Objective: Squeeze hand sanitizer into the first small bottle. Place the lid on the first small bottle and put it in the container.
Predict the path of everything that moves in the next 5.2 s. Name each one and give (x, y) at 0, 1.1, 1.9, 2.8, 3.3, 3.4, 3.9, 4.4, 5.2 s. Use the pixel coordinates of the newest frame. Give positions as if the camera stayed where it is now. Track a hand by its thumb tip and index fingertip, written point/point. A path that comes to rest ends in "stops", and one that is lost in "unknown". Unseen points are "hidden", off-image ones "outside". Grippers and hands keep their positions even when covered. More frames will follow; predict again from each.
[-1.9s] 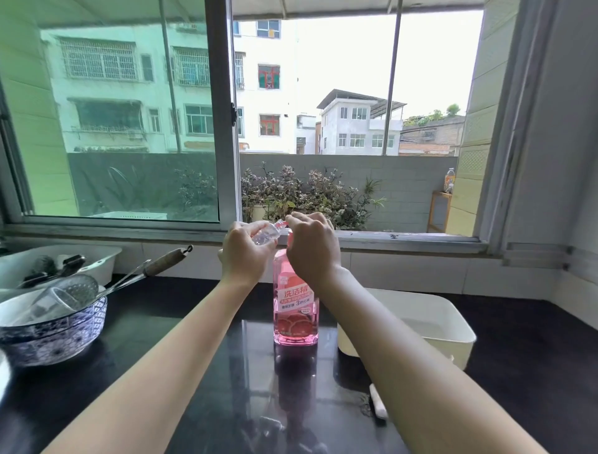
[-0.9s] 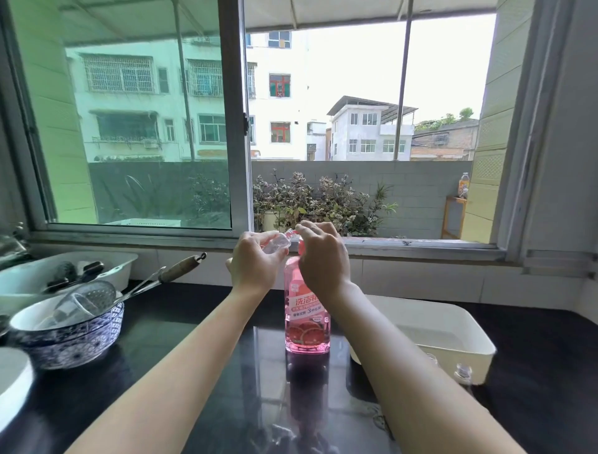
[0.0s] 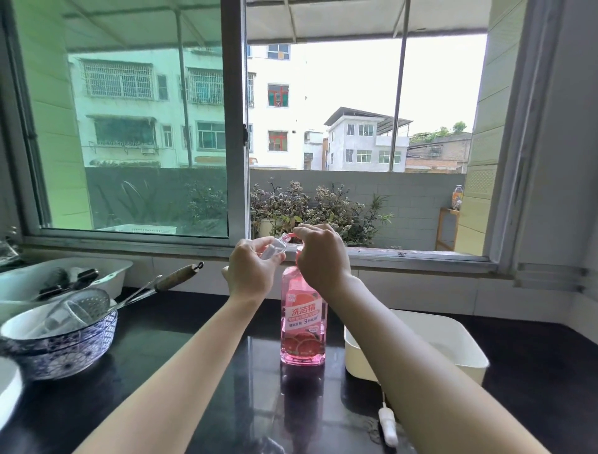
small clear bottle: (274, 249) (275, 264) (340, 390) (355, 408) stops
white spray lid with tube: (388, 425) (388, 425) (389, 433) (383, 330) (363, 355) (363, 355) (361, 370) (359, 375) (358, 379)
left hand: (287, 250)/(275, 238) (283, 259)/(272, 254) (350, 393)/(338, 375) (361, 411)/(355, 391) (361, 408)/(353, 378) (360, 408)/(352, 377) (360, 406)/(363, 386) (360, 404)/(364, 389) (360, 406)/(363, 393)
right hand: (310, 246)/(296, 232) (305, 265)/(294, 225) (391, 410)/(367, 397) (372, 330)/(382, 341) (356, 357)/(364, 366) (355, 362)/(363, 367) (360, 379)/(360, 369) (359, 382)/(354, 375) (354, 376)/(374, 379)

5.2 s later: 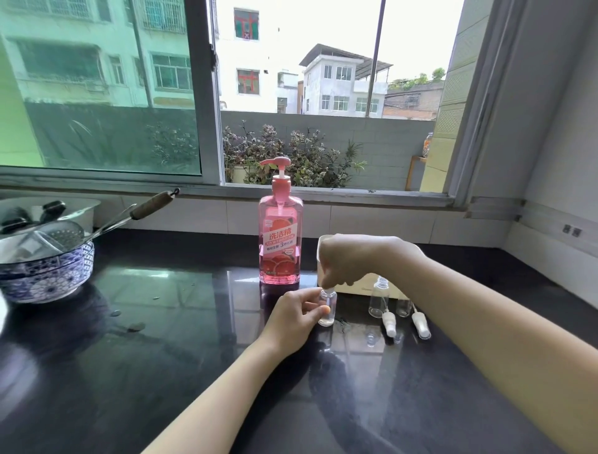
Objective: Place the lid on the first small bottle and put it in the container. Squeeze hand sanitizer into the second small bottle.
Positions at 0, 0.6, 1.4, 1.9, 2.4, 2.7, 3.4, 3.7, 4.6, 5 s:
small clear bottle: (327, 307) (327, 308) (327, 308) (326, 311) (329, 313) (333, 269) (330, 247) (332, 244) stops
small clear bottle: (378, 299) (378, 299) (378, 299) (378, 299) (378, 299) (378, 299) (378, 299) (378, 299) (379, 304) (339, 299)
white spray lid with tube: (328, 281) (327, 281) (330, 276) (325, 283) (330, 280) (340, 243) (331, 232) stops
left hand: (329, 306)/(332, 297) (329, 306)/(329, 294) (329, 306)/(331, 294) (331, 312)/(334, 293) (338, 316)/(331, 295) (342, 290)/(323, 255) (324, 288)/(321, 263) (325, 290)/(321, 266) (323, 303)/(318, 279) (345, 305)/(325, 274)
right hand: (324, 283)/(341, 282) (320, 283)/(343, 286) (315, 293)/(326, 274) (314, 288)/(338, 286) (317, 284)/(341, 284) (326, 249)/(341, 252) (325, 235)/(334, 239) (328, 231)/(345, 238) (375, 286)/(367, 276) (327, 286)/(325, 261)

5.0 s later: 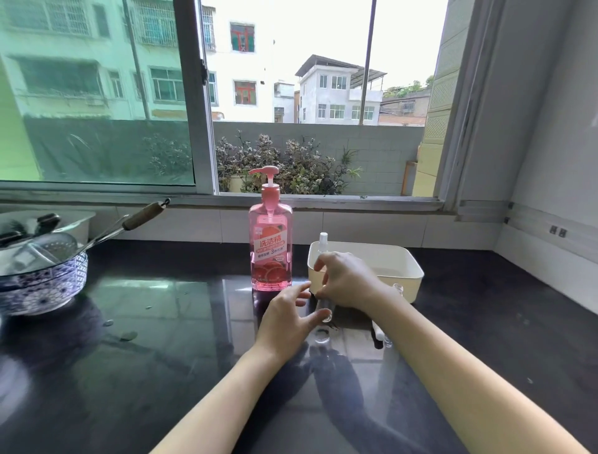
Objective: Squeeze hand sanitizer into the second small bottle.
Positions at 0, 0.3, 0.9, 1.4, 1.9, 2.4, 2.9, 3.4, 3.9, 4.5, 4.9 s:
small clear bottle: (325, 303) (294, 295) (238, 193) (241, 185) (241, 182) (239, 183) (242, 183) (239, 190) (239, 192) (241, 192) (242, 201)
left hand: (333, 309)/(313, 279) (314, 300)/(303, 287) (244, 202)/(226, 190) (245, 193)/(229, 179) (246, 190)/(233, 175) (246, 190)/(233, 174) (245, 189)/(232, 173) (247, 195)/(230, 180) (249, 197)/(233, 183) (249, 196)/(233, 184) (250, 203)/(236, 190)
right hand: (315, 290)/(314, 266) (282, 274)/(295, 264) (267, 190)/(262, 156) (273, 180)/(263, 171) (272, 178)/(263, 172) (277, 175)/(265, 172) (272, 174)/(266, 177) (274, 181)/(263, 178) (265, 185)/(261, 168) (264, 188)/(261, 170) (258, 200)/(264, 176)

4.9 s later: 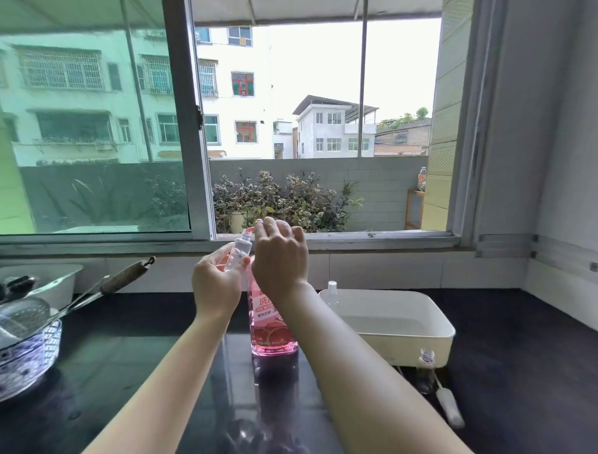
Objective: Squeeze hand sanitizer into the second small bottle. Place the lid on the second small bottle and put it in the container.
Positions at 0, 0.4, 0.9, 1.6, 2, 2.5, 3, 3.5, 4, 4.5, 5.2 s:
small clear bottle: (238, 254) (239, 249) (235, 245) (237, 248) (238, 245) (239, 243) (241, 246) (277, 300) (350, 372) (358, 384) (359, 387)
white spray lid with tube: (410, 416) (410, 416) (410, 416) (410, 416) (410, 416) (410, 416) (410, 416) (410, 416) (412, 415) (417, 349) (362, 347)
left hand: (248, 256)/(232, 241) (246, 247)/(233, 238) (247, 248)/(231, 235) (249, 253)/(230, 239) (249, 248)/(230, 236) (249, 249)/(229, 235) (249, 251)/(230, 243) (288, 308)/(274, 296) (362, 384)/(345, 367) (368, 397)/(355, 380) (368, 397)/(358, 379)
right hand: (257, 252)/(263, 224) (259, 253)/(266, 229) (263, 232)/(262, 221) (270, 237)/(263, 220) (267, 230)/(262, 217) (265, 233)/(262, 212) (265, 241)/(254, 203) (311, 290)/(299, 265) (391, 369)/(399, 370) (396, 345)/(390, 341) (363, 351)/(347, 346)

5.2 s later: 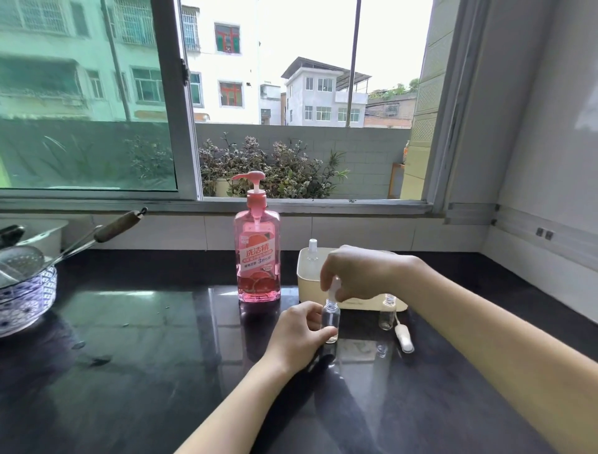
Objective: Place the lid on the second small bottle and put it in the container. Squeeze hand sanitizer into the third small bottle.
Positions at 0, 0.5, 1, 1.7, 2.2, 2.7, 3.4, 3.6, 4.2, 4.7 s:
small clear bottle: (331, 322) (328, 323) (327, 322) (328, 324) (327, 324) (328, 326) (330, 262) stops
small clear bottle: (387, 313) (387, 313) (387, 313) (387, 313) (387, 313) (387, 313) (387, 313) (387, 313) (380, 315) (233, 238)
white spray lid with tube: (335, 287) (329, 295) (329, 299) (330, 299) (329, 295) (329, 301) (331, 247) stops
left hand: (338, 329)/(330, 316) (337, 329)/(331, 316) (337, 328)/(332, 315) (338, 328)/(331, 318) (336, 328)/(333, 316) (338, 329)/(329, 324) (321, 309)/(316, 286) (321, 310)/(317, 286) (328, 316)/(319, 290) (241, 244)/(233, 232)
right hand: (335, 291)/(322, 289) (326, 300)/(340, 300) (316, 294)/(344, 298) (317, 306)/(348, 300) (332, 308)/(327, 298) (329, 306)/(344, 308) (340, 252)/(342, 259) (331, 253)/(339, 249) (380, 320)/(381, 306) (264, 194)/(264, 184)

